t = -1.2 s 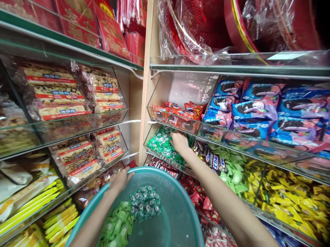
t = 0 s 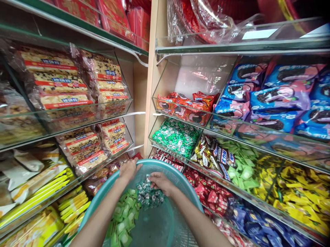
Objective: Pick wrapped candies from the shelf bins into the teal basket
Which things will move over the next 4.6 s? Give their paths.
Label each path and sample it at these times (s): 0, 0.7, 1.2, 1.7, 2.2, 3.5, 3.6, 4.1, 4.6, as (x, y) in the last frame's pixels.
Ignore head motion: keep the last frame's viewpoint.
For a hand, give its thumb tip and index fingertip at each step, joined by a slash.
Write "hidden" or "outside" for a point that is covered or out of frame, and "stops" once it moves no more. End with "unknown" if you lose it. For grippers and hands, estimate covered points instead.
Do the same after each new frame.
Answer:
teal plastic basket: (145, 208) (145, 201) (145, 195) (147, 196) (146, 197) (144, 205) (144, 203) (145, 200) (147, 196)
right hand: (146, 178)/(149, 180) (146, 179)/(144, 177) (142, 171)/(141, 166) (175, 133)/(173, 128) (175, 133)/(174, 131) (154, 176)/(153, 177) (153, 177)/(152, 178) (150, 179)/(151, 180) (172, 139)/(174, 133)

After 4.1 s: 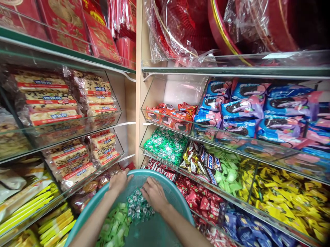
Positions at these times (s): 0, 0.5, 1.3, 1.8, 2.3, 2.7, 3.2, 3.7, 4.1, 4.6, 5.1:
teal plastic basket: (137, 213) (138, 210) (137, 216) (137, 219) (137, 224) (138, 225) (138, 221) (139, 216) (138, 216) (137, 222) (136, 226)
green and white wrapped candy: hidden hidden hidden (144, 156) (142, 187) (143, 197) hidden hidden hidden hidden hidden
green and white wrapped candy: hidden hidden hidden hidden hidden hidden hidden hidden hidden (163, 145) (145, 195)
right hand: (141, 190)/(143, 191) (163, 148)/(164, 141) (168, 149)/(167, 142) (149, 160)/(144, 155) (142, 187)/(141, 186) (145, 200)/(142, 203) (145, 198)/(141, 197) (157, 149)/(156, 147) (165, 148)/(163, 146) (162, 145)/(161, 146) (146, 195)/(145, 197)

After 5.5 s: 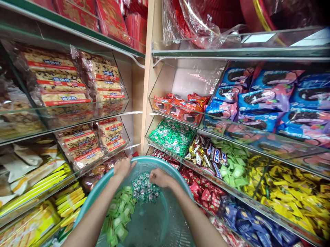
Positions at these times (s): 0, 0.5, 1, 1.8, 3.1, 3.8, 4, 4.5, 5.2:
teal plastic basket: (141, 206) (143, 205) (141, 206) (142, 202) (143, 191) (143, 192) (143, 192) (142, 192) (141, 198)
right hand: (152, 181)/(151, 183) (158, 183)/(158, 179) (157, 188)/(156, 187) (156, 190)/(160, 188) unknown

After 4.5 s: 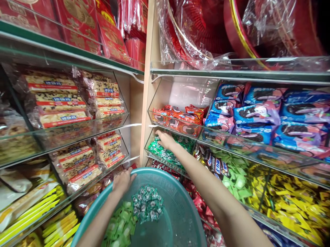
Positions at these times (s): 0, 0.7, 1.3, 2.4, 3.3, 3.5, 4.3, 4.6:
teal plastic basket: (143, 212) (142, 219) (141, 221) (140, 222) (143, 215) (143, 216) (142, 224) (142, 223)
right hand: (160, 141)/(156, 135) (159, 141)/(156, 134) (154, 146)/(153, 137) unknown

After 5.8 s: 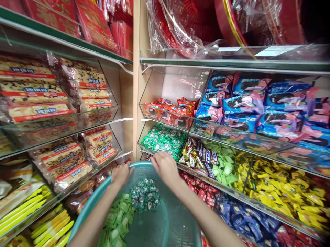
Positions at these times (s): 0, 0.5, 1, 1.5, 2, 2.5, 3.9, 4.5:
teal plastic basket: (140, 209) (139, 210) (137, 213) (136, 216) (136, 216) (138, 212) (138, 210) (138, 214)
right hand: (153, 158)/(155, 161) (170, 151)/(169, 151) (171, 150)/(170, 150) (147, 189)/(149, 185) (147, 194)/(148, 189) (141, 172)/(145, 172) (158, 141)/(159, 143) (143, 164)/(143, 163)

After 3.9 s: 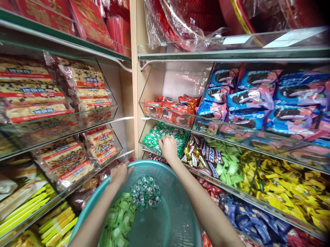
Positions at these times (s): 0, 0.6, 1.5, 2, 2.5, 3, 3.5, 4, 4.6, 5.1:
teal plastic basket: (140, 209) (140, 213) (141, 214) (143, 206) (143, 202) (143, 204) (144, 206) (142, 202) stops
green and white wrapped candy: hidden hidden hidden hidden hidden (163, 136) (149, 172) hidden hidden hidden
right hand: (160, 139)/(161, 142) (144, 163)/(145, 162) (152, 188)/(152, 191) (150, 190)/(151, 189) (168, 142)/(165, 144) (168, 140)/(164, 141) (150, 176)/(148, 171) (150, 179)/(149, 174) (154, 144)/(155, 142) (154, 146)/(156, 144)

